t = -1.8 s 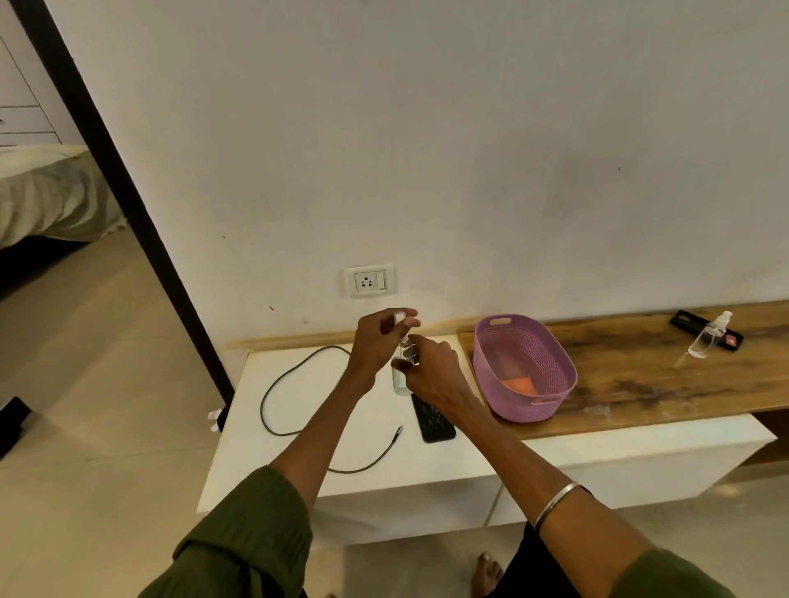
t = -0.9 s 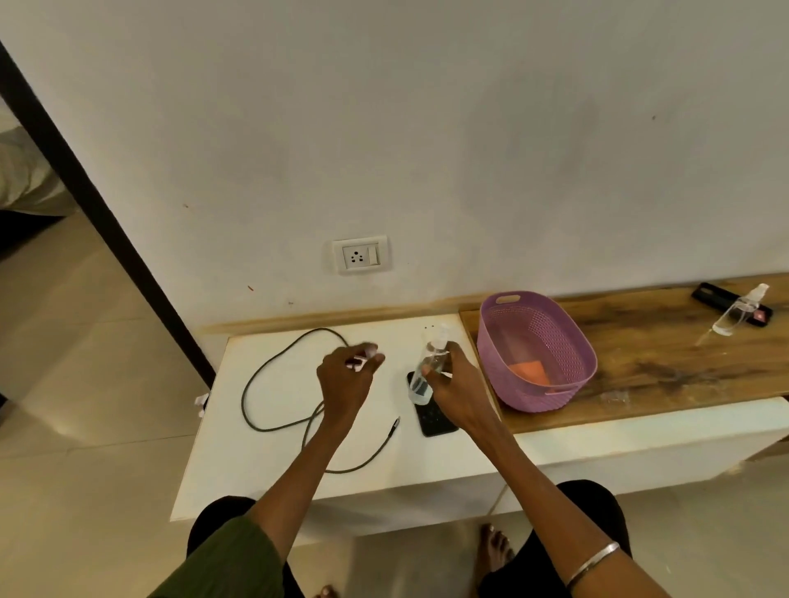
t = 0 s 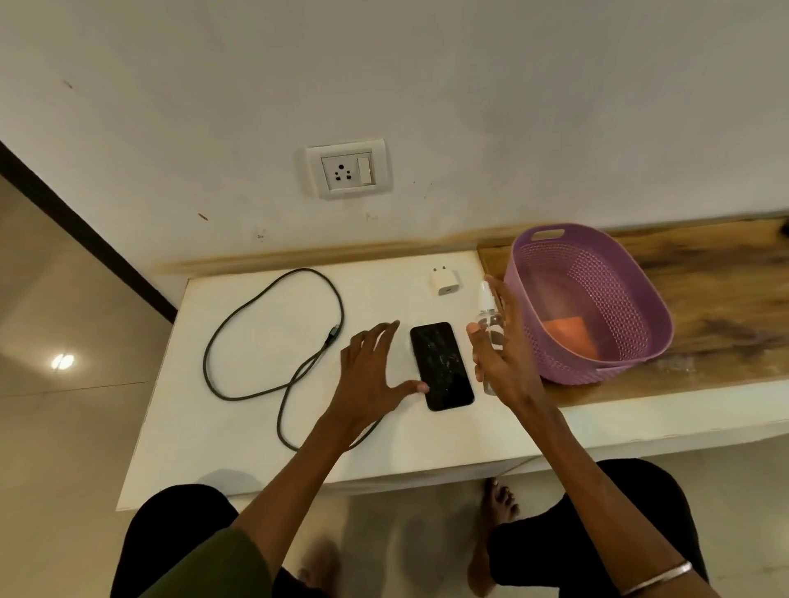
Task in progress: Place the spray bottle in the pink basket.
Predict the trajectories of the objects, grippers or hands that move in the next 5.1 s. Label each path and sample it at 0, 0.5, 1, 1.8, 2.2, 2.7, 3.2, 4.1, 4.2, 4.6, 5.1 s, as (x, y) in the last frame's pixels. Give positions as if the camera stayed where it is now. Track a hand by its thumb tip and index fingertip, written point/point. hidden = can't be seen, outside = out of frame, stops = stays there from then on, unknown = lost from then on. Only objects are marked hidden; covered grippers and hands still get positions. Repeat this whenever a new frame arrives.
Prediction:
clear spray bottle: (491, 335) (491, 337) (497, 350) (521, 375) (495, 350) (447, 343) (422, 354) (404, 383) (407, 363) (412, 355) (412, 364)
small clear bottle cap: hidden hidden hidden hidden hidden (377, 307) (410, 310) (396, 317) (399, 315) (408, 310) (407, 308)
left hand: (427, 388)/(394, 324) (446, 414)/(419, 321) (443, 414)/(415, 320) (380, 344)/(373, 308) (374, 368)/(367, 345) (382, 310)/(377, 300) (418, 312)/(416, 299) (393, 314)/(410, 309) (398, 310)/(407, 305) (416, 305)/(412, 304) (410, 308)/(415, 297)
right hand: (468, 324)/(489, 280) (478, 340)/(484, 298) (492, 348)/(495, 314) (499, 372)/(525, 336) (476, 357)/(498, 317) (426, 347)/(451, 306) (400, 361)/(416, 326) (389, 356)/(385, 348) (387, 357)/(395, 336) (392, 349)/(402, 329) (387, 349)/(399, 332)

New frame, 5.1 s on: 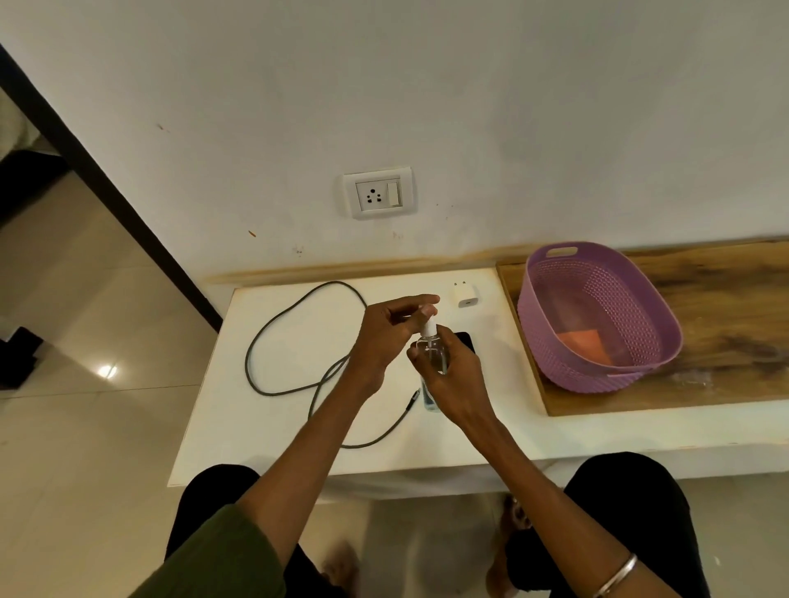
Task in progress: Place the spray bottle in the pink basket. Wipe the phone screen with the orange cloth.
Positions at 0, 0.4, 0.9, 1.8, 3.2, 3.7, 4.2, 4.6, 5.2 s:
clear spray bottle: (432, 361) (429, 368) (433, 368) (586, 233) (562, 285) stops
small clear bottle cap: (428, 311) (429, 312) (432, 317) (611, 187) (574, 256) stops
orange cloth: (583, 345) (583, 345) (583, 345) (583, 345) (580, 343) (565, 231) (447, 323) (461, 347) (483, 387)
left hand: (430, 311)/(435, 302) (426, 307)/(443, 310) (434, 308)/(442, 311) (474, 289)/(485, 281) (464, 414)/(433, 319) (465, 416)/(435, 318) (463, 411)/(431, 317) (465, 411)/(434, 320) (466, 412)/(436, 325)
right hand: (409, 348)/(421, 333) (412, 348)/(414, 337) (413, 350)/(418, 340) (572, 228)/(585, 208) (582, 346)/(590, 324) (592, 243)/(585, 224) (461, 352)/(456, 326) unknown

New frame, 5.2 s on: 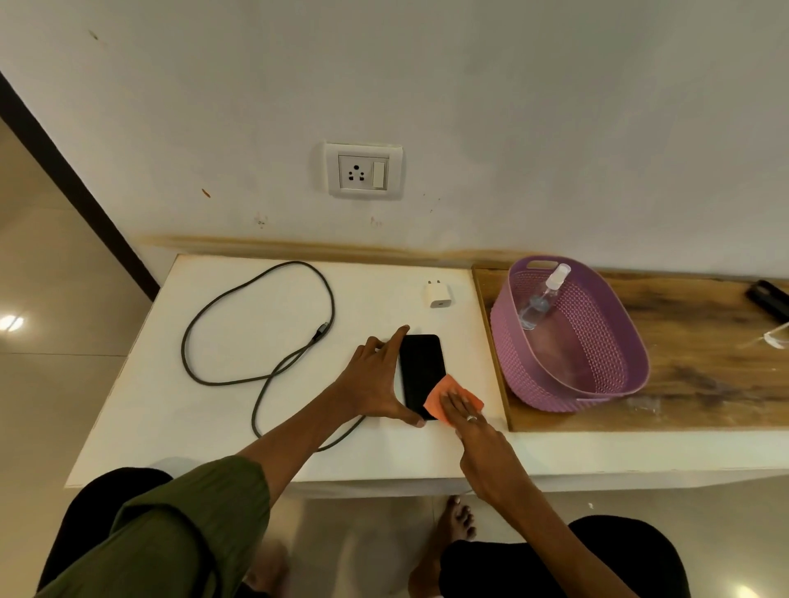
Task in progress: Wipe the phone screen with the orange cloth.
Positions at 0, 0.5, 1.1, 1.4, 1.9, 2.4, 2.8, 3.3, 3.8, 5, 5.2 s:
orange cloth: (451, 398) (430, 412) (423, 403) (414, 371) (415, 350) (418, 351) (422, 348) (430, 341) (419, 353) (421, 368) (437, 361)
right hand: (454, 442)/(455, 390) (425, 445)/(442, 411) (427, 434)/(410, 394) (416, 402)/(398, 364) (409, 371)/(403, 342) (410, 376)/(399, 338) (433, 377)/(416, 336) (425, 362)/(427, 342) (419, 380)/(409, 338) (431, 400)/(409, 356) (446, 393)/(431, 345)

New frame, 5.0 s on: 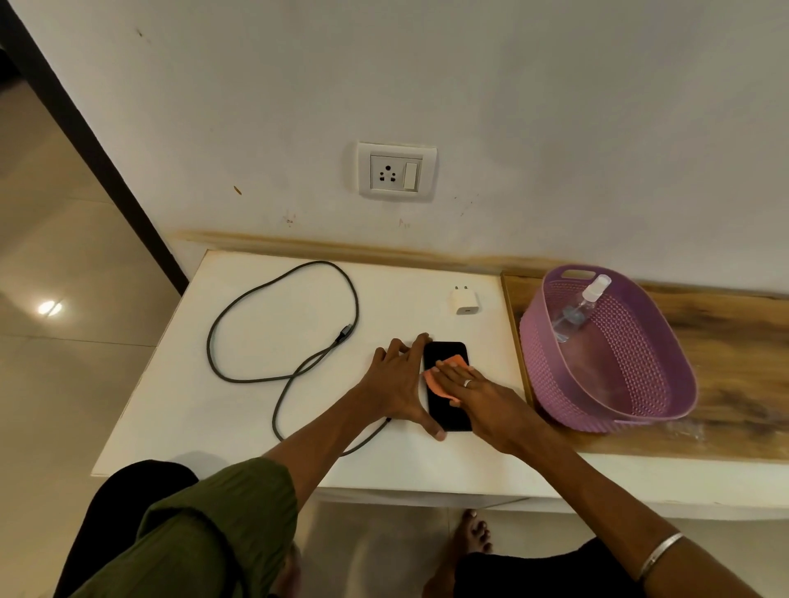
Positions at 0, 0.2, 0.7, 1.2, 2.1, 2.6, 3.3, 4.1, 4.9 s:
orange cloth: (446, 376) (463, 371) (443, 390) (464, 380) (446, 407) (475, 399) (458, 428) (462, 355) (440, 354)
right hand: (454, 410)/(434, 363) (471, 404)/(457, 353) (445, 418)/(432, 378) (465, 411)/(455, 366) (447, 433)/(436, 396) (480, 425)/(471, 382) (461, 456)/(447, 418) (456, 380)/(456, 337) (424, 388)/(428, 344)

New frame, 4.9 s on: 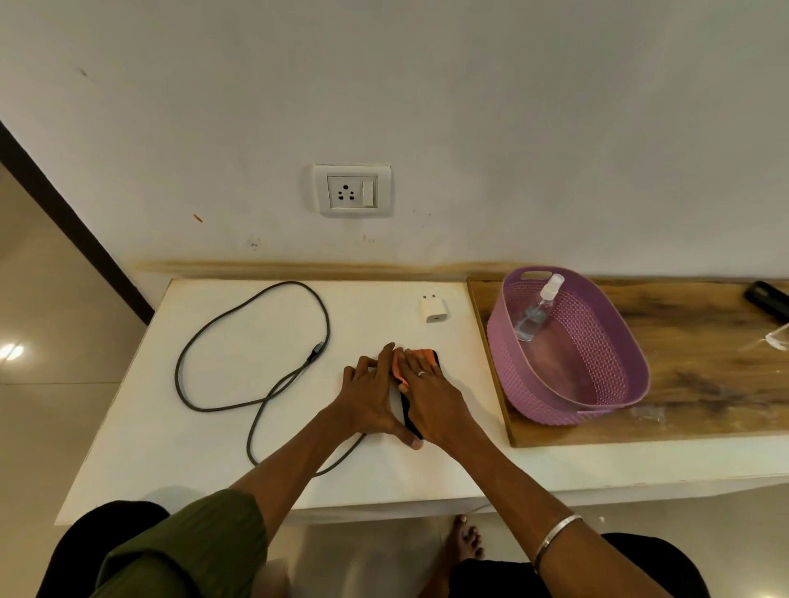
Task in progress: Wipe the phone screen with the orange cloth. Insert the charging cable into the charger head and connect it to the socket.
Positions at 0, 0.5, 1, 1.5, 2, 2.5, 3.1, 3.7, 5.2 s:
orange cloth: (412, 364) (427, 429) (450, 406) (433, 351) (415, 363) (427, 429) (541, 320) (542, 373) hidden
left hand: (421, 445)/(397, 345) (416, 441)/(400, 349) (422, 446)/(402, 351) (423, 444)/(401, 350) (423, 444)/(399, 351) (415, 441)/(400, 348) (422, 448)/(402, 347) (423, 448)/(401, 346) (261, 384)/(273, 377)
right hand: (399, 399)/(399, 354) (424, 458)/(420, 416) (445, 432)/(442, 387) (421, 373)/(426, 341) (398, 402)/(401, 357) (423, 456)/(416, 417) (554, 331)/(539, 307) (538, 372)/(539, 371) (464, 290)/(446, 284)

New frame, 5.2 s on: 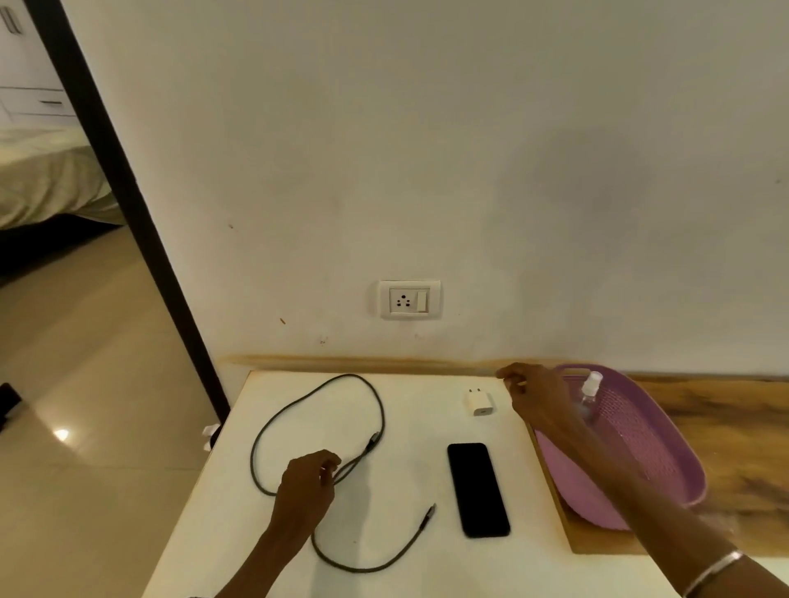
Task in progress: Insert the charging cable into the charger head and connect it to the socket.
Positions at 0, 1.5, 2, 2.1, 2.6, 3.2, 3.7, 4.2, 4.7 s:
black charging cable: (339, 475) (349, 434) (291, 440) (286, 444) (286, 450) (290, 449) (290, 456) (365, 477) (372, 456)
white charger head: (478, 402) (445, 386) (427, 367) (426, 369) (434, 375) (437, 371) (439, 376) (441, 379) (410, 362)
left hand: (328, 470)/(339, 463) (377, 385)/(376, 384) (400, 381)/(403, 374) (402, 380)/(405, 373) (417, 382)/(416, 376) (425, 371)/(417, 361) (428, 387)/(418, 384) (434, 377)/(419, 394) (410, 371)/(407, 379)
right hand: (511, 385)/(494, 379) (436, 372)/(436, 366) (427, 375)/(420, 365) (426, 373)/(418, 366) (454, 366)/(431, 369) (457, 363)/(438, 369) (452, 371)/(440, 366) (451, 372)/(437, 379) (472, 389)/(458, 392)

